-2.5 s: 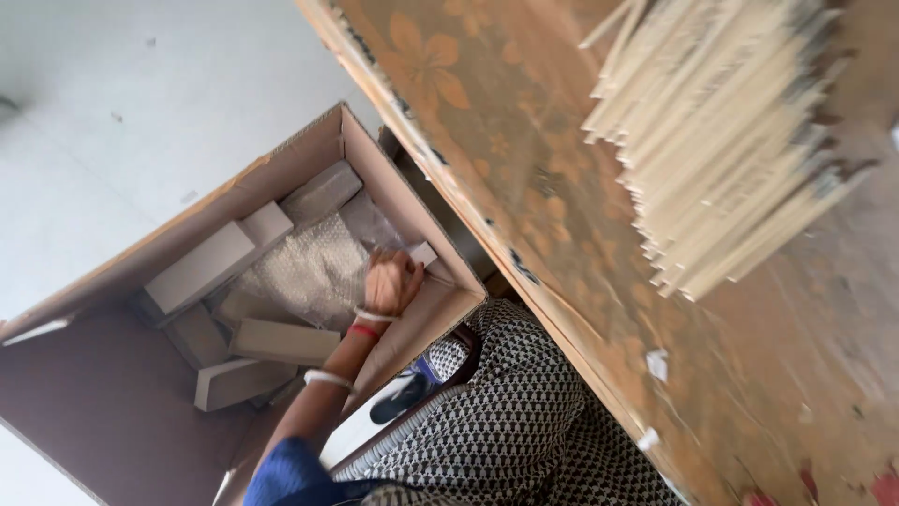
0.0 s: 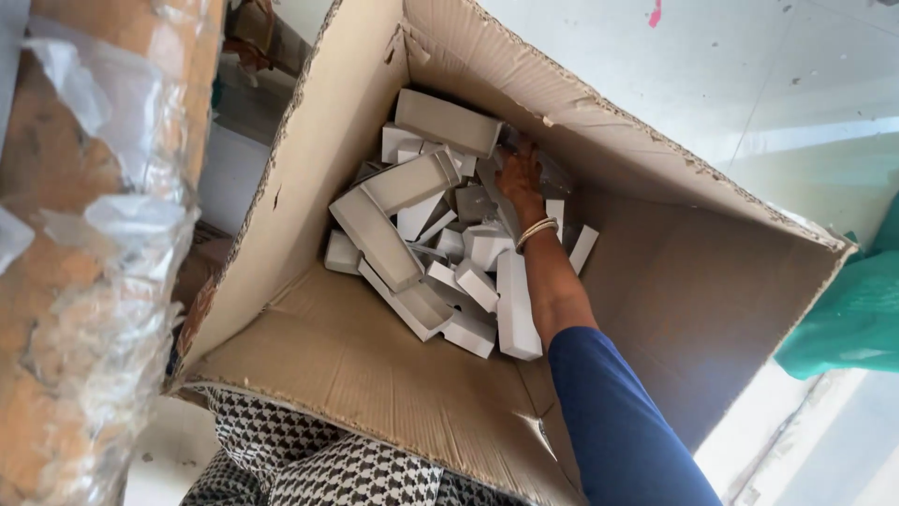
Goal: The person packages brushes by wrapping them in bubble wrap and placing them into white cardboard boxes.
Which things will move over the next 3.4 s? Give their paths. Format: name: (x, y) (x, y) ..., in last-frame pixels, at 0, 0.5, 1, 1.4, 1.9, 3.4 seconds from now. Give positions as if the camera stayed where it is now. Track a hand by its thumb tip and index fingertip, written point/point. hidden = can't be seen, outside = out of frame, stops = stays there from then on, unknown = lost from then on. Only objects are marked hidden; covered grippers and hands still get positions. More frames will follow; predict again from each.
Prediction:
crumpled bubble wrap piece: (531, 171) (544, 139) (608, 213) outside outside (508, 282)
right hand: (497, 177)/(499, 147) (560, 139)/(559, 147) (646, 157)/(648, 142) outside unknown

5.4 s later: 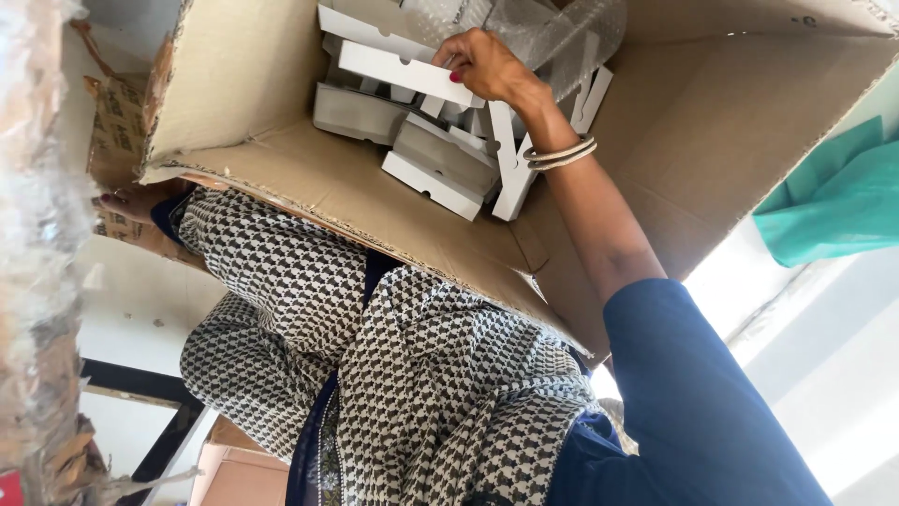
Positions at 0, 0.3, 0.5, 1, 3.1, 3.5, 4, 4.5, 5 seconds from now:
small grey-white cardboard tray: (407, 73) (401, 105) (408, 116) hidden hidden hidden hidden hidden hidden
right hand: (458, 74)/(433, 66) (438, 122)/(429, 122) (424, 175)/(422, 171) (382, 234)/(367, 199) outside outside outside outside outside

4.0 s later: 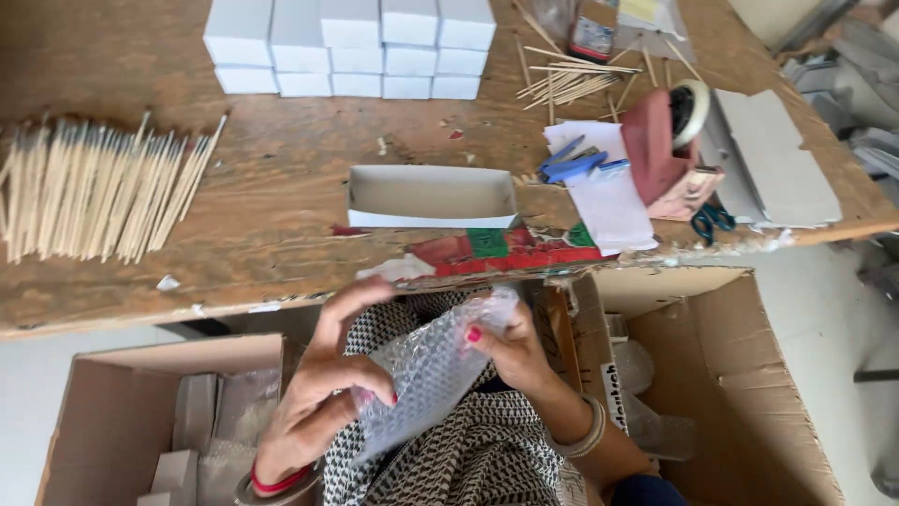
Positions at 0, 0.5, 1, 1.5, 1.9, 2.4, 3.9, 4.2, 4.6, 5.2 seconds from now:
clear bubble wrap sheet: (426, 372) (455, 320) (425, 240) (428, 242) (429, 161) (429, 199) stops
open white cardboard box: (431, 195) (431, 195) (431, 195) (431, 183) (427, 139) (420, 172) stops
white paper sheet: (607, 197) (607, 197) (607, 197) (607, 197) (607, 197) (607, 197) (548, 145) (415, 186) (425, 188) (451, 188)
left hand: (356, 420)/(371, 428) (368, 285)/(380, 271) (361, 181)/(374, 180) (412, 197)/(417, 199) (359, 170)/(375, 155) (449, 229)/(462, 204) (515, 164)/(530, 143) (350, 191)/(367, 180) (365, 198)/(375, 207) (410, 199)/(419, 193)
right hand: (467, 339)/(462, 324) (508, 268)/(523, 242) (478, 195)/(486, 184) (471, 207)/(465, 205) (493, 188)/(480, 161) (588, 356)/(574, 378) (631, 156)/(618, 139) (493, 186)/(478, 181) (467, 202)/(465, 194) (596, 165)/(597, 150)

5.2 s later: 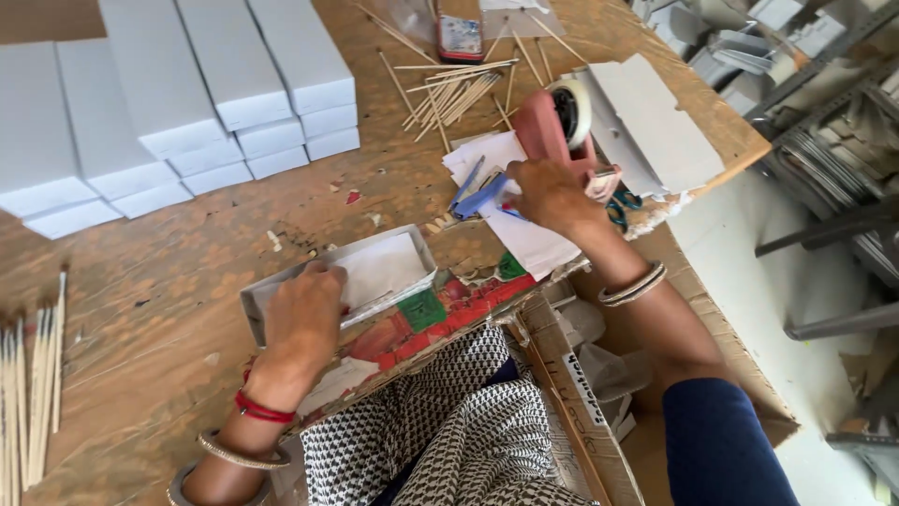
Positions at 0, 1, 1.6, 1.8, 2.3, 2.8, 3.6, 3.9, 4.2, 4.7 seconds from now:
white paper sheet: (372, 271) (327, 274) stops
small staple box with barcode: (514, 205) (370, 269) stops
bunch of wooden paintbrushes: (31, 394) outside outside outside (151, 370) (488, 382) (446, 421) (448, 422) stops
left hand: (333, 298)/(340, 287) outside outside outside (254, 384)/(248, 366) (452, 455)/(438, 403) (420, 435)/(420, 433) (389, 434)/(399, 424) (377, 431)/(398, 437) (372, 419)/(396, 425)
right hand: (509, 197)/(505, 180) (448, 291)/(441, 282) (448, 266)/(444, 256) (446, 261)/(445, 253) (454, 241)/(432, 243) (469, 439)/(455, 423) (435, 461)/(429, 435) (439, 456)/(429, 436) (438, 460)/(429, 445) (441, 454)/(433, 443)

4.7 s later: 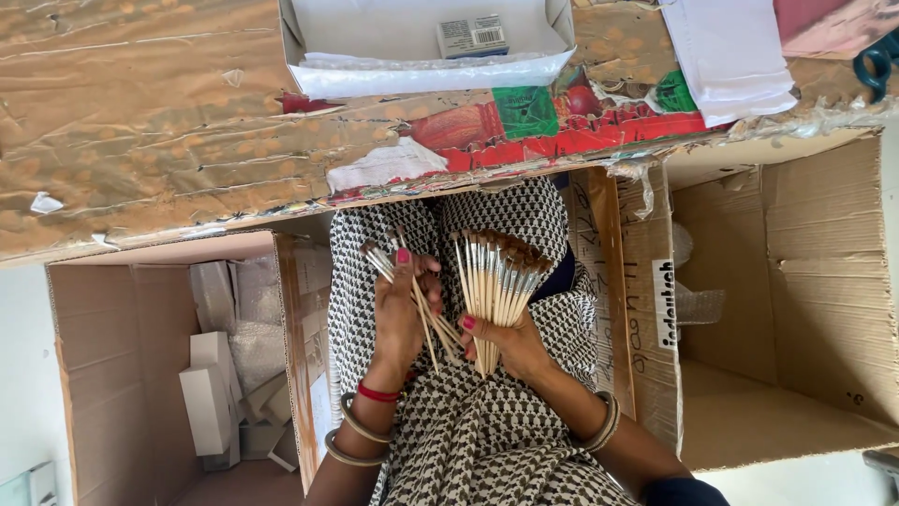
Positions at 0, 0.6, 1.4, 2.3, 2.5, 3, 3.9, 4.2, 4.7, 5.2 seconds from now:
left hand: (408, 257)/(433, 273) (447, 267)/(459, 281) (421, 267)/(437, 276) (440, 268)/(452, 278) (447, 266)/(437, 261) (430, 260)/(440, 271) (453, 267)/(453, 261) (447, 263)/(440, 263) (452, 264)/(444, 258) (450, 271)/(444, 266)

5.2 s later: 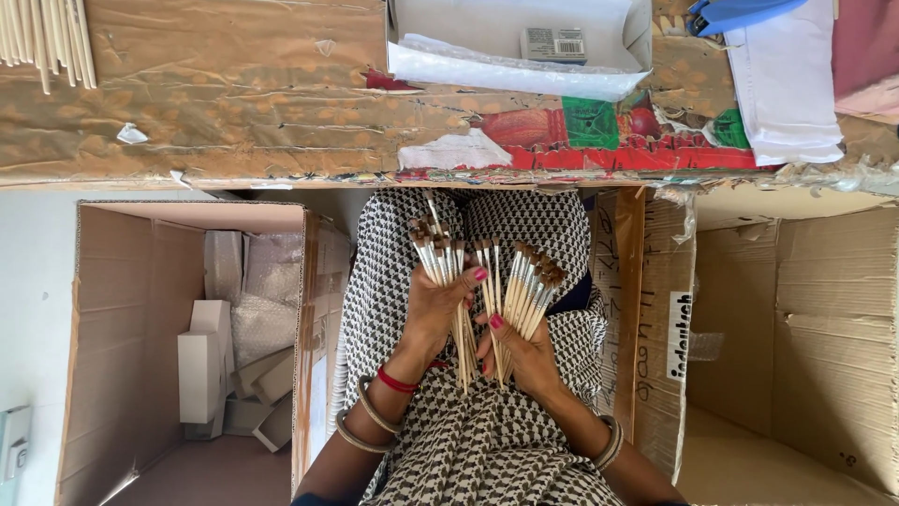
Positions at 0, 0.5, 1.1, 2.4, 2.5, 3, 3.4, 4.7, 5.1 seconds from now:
bunch of wooden paintbrushes: (517, 302) (566, 291) outside (505, 297) (501, 300) stops
left hand: (479, 273)/(473, 267) (428, 292)/(436, 307) (451, 304)/(451, 321) (455, 262)/(450, 257) (470, 269)/(468, 261) (488, 280)/(480, 272) (495, 284)/(493, 276) (486, 289)/(442, 277) (496, 295)/(486, 294)
right hand: (497, 318)/(480, 317) (537, 306)/(522, 310) outside (490, 327)/(475, 337) (488, 328)/(474, 337) (492, 328)/(479, 319) (493, 335)/(482, 343) (507, 329)/(485, 357) (500, 333)/(483, 364)

